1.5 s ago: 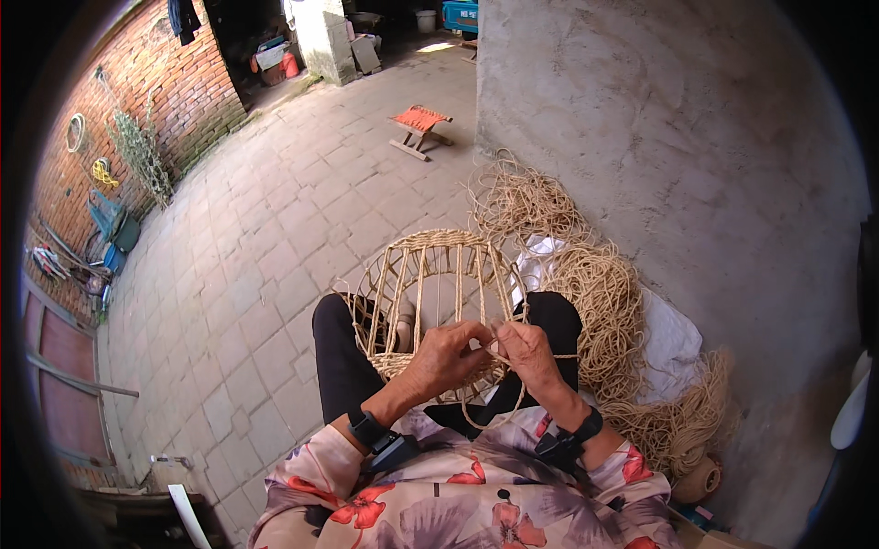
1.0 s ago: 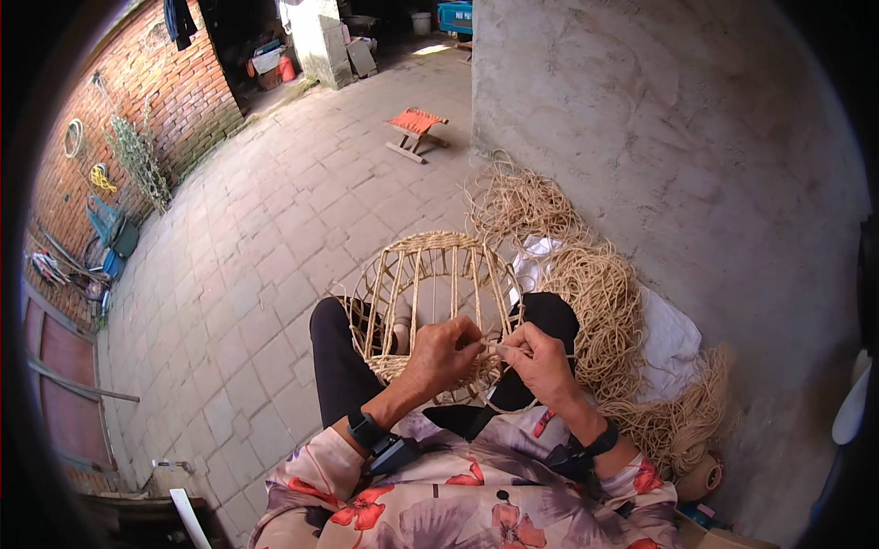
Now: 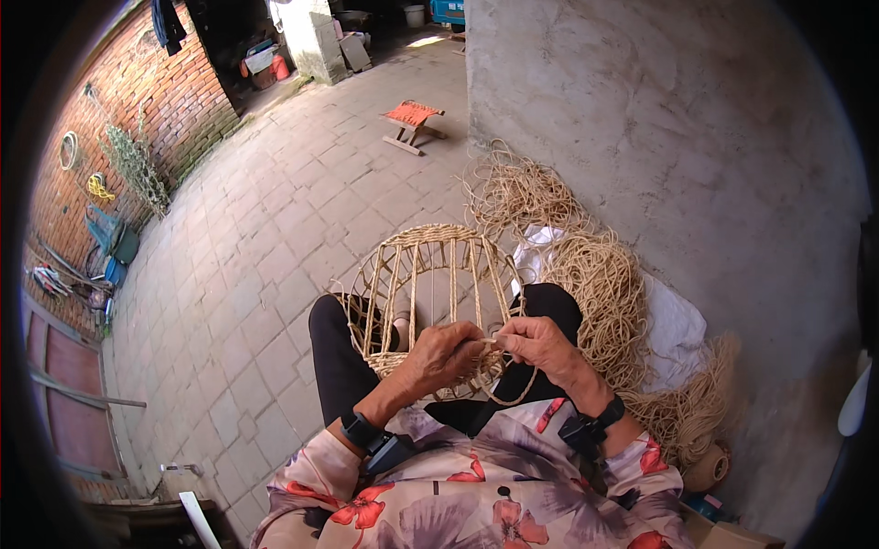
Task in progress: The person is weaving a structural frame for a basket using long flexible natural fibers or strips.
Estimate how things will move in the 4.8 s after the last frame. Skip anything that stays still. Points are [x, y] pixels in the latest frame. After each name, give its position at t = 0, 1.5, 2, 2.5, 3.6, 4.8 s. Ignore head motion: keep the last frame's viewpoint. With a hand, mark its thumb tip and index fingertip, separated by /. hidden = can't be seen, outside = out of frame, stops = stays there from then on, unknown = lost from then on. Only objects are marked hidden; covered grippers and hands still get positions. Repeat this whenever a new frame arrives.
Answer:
long twisted straw weaving cord: [511, 404] [520, 390] [519, 394] [514, 388] [532, 338] [525, 355]
left hand: [482, 345]/[477, 343] [489, 346]/[483, 342] [491, 348]/[487, 346] [490, 344]/[488, 346] [490, 319]/[482, 324] [477, 357]/[476, 344]
right hand: [498, 337]/[496, 347] [512, 335]/[517, 333] [507, 341]/[509, 340] [507, 343]/[516, 337] [520, 368]/[526, 353] [539, 363]/[548, 360]

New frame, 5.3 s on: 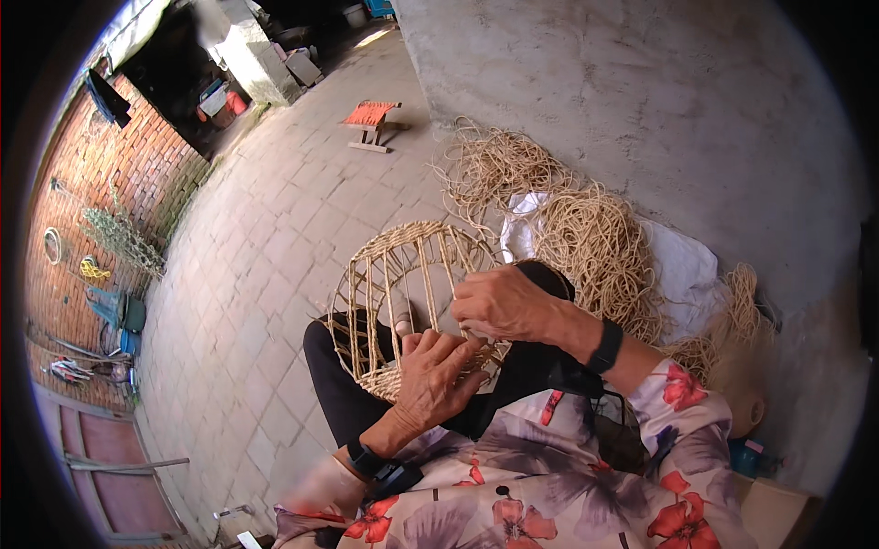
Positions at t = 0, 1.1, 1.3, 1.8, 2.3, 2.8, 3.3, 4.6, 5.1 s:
long twisted straw weaving cord: [474, 338] [530, 277] [526, 343] [540, 313] [513, 291] [514, 297] [515, 312] [510, 288] [504, 283]
left hand: [480, 375]/[479, 348] [483, 339]/[492, 326] [492, 352]/[497, 335] [493, 341]/[489, 336] [440, 338]/[433, 339] [427, 336]/[425, 338] stops
right hand: [469, 320]/[474, 316] [499, 362]/[498, 338] [542, 349]/[541, 331] [748, 307]/[755, 305] [562, 370]/[571, 362] [607, 311]/[611, 308] [732, 306]/[735, 308] [496, 358]/[495, 335] [497, 354]/[494, 335]

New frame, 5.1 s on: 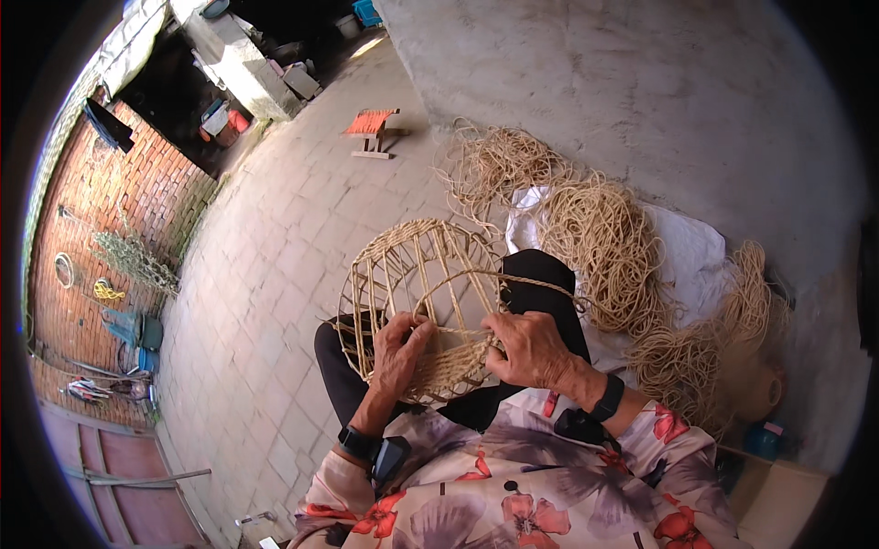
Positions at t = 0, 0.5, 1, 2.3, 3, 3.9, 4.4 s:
long twisted straw weaving cord: [500, 276] [500, 281] [493, 270] [436, 330] [491, 311] [497, 309] [475, 316]
left hand: [428, 327]/[427, 330] [428, 329]/[428, 331] [434, 321]/[432, 321] [385, 347]/[396, 351] [372, 321]/[382, 328] [363, 346]/[360, 338] [392, 303]/[393, 299]
right hand: [497, 346]/[493, 327] [491, 347]/[492, 321] [510, 352]/[492, 332] [499, 328]/[484, 321] [463, 366]/[444, 348] [447, 372]/[443, 353] [414, 389]/[406, 365]

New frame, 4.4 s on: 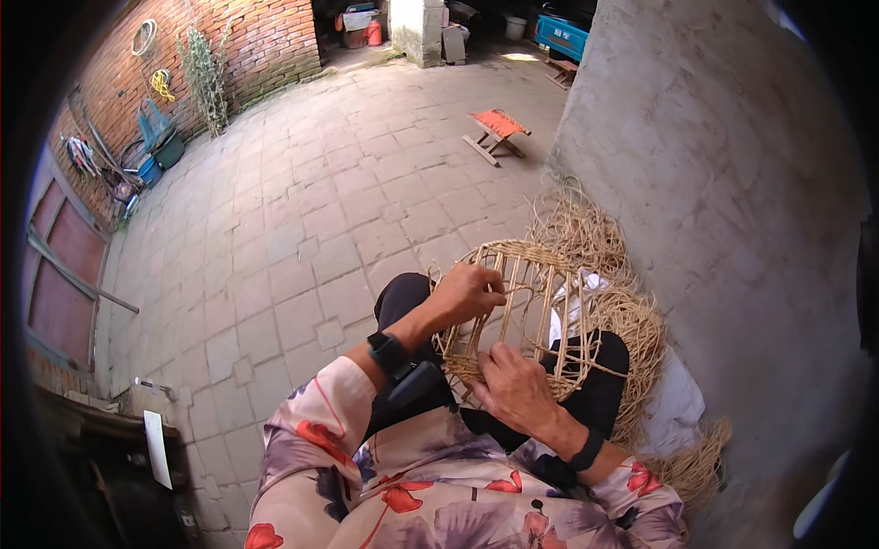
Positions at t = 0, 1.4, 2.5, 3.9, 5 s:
long twisted straw weaving cord: [563, 355] [578, 359] [495, 345] [378, 326] [432, 353]
left hand: [501, 302]/[499, 298] [454, 320]/[455, 308] [436, 309]/[424, 314] [299, 308]/[289, 316] [404, 347]/[402, 337]
right hand: [475, 386]/[483, 361] [490, 363]/[483, 356] [594, 312]/[598, 313] [606, 323]/[604, 326] [620, 316]/[618, 321]

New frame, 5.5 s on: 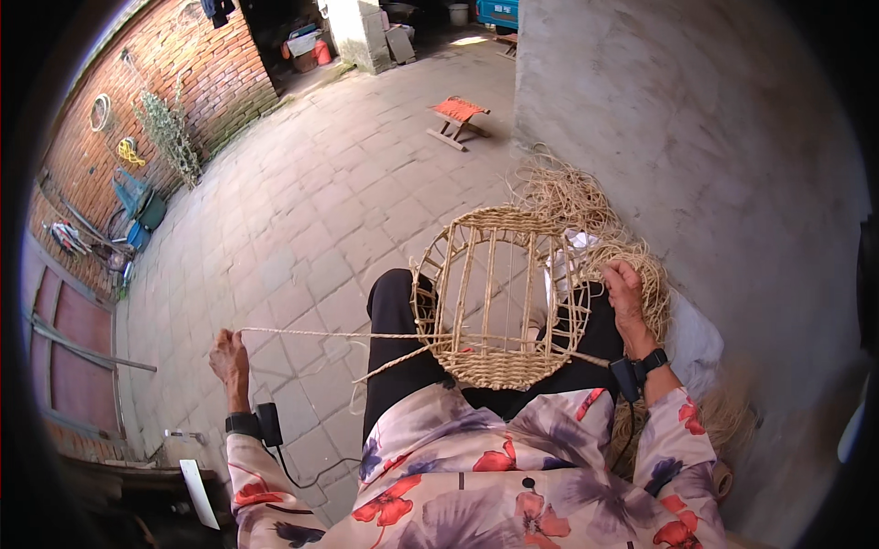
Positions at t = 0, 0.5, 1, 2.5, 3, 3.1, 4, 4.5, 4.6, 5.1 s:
long twisted straw weaving cord: [350, 335] [422, 343] [352, 361] [363, 346] [363, 343] [366, 342] [370, 345] [374, 349] [420, 343] [521, 304]
left hand: [242, 332]/[239, 337] [398, 345]/[391, 343] [262, 334]/[259, 324] [415, 348]/[418, 341] [430, 359]/[431, 350] [434, 359]/[434, 351] [424, 348]/[427, 341] [432, 349]/[423, 325] [425, 341]/[416, 324] [430, 354]/[426, 348]
right hand: [602, 268]/[601, 273] [601, 269]/[600, 274] [611, 274]/[610, 275] [500, 333]/[490, 328] [480, 335]/[470, 329] [480, 340]/[469, 334] [467, 335]/[459, 330] [443, 336]/[448, 336] [440, 335]/[445, 332] [709, 248]/[706, 244]

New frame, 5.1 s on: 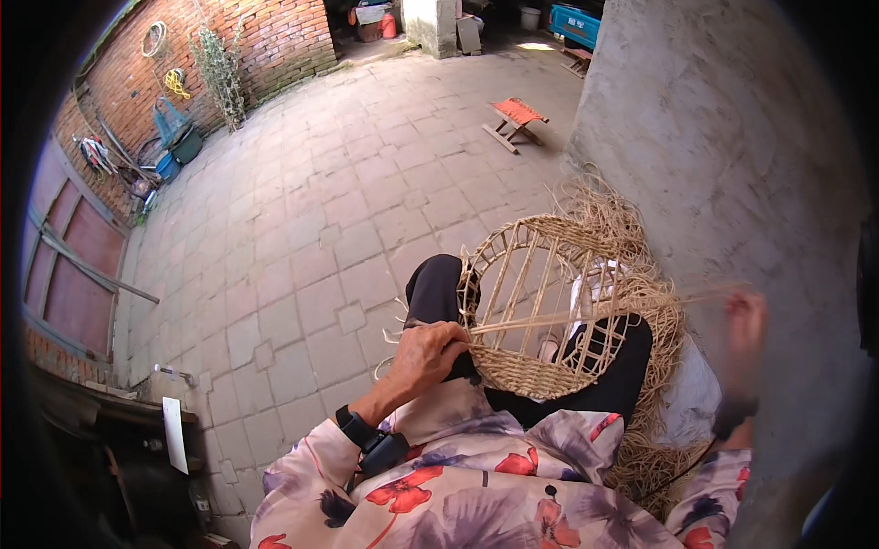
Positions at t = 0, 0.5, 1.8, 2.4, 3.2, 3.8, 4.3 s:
long twisted straw weaving cord: [563, 317] [517, 332] [602, 366] [611, 380] [499, 324] stops
left hand: [465, 346]/[462, 340] [470, 342]/[467, 337] [470, 338]/[461, 328] [464, 337]/[462, 334] [470, 342]/[464, 340] [475, 336]/[472, 346] [476, 338]/[480, 343]
right hand: [742, 305]/[739, 301] [539, 339]/[547, 318] [744, 387]/[750, 382] [512, 351]/[525, 339] [525, 319]/[528, 319] [531, 326]/[535, 326] [532, 324]/[537, 324]

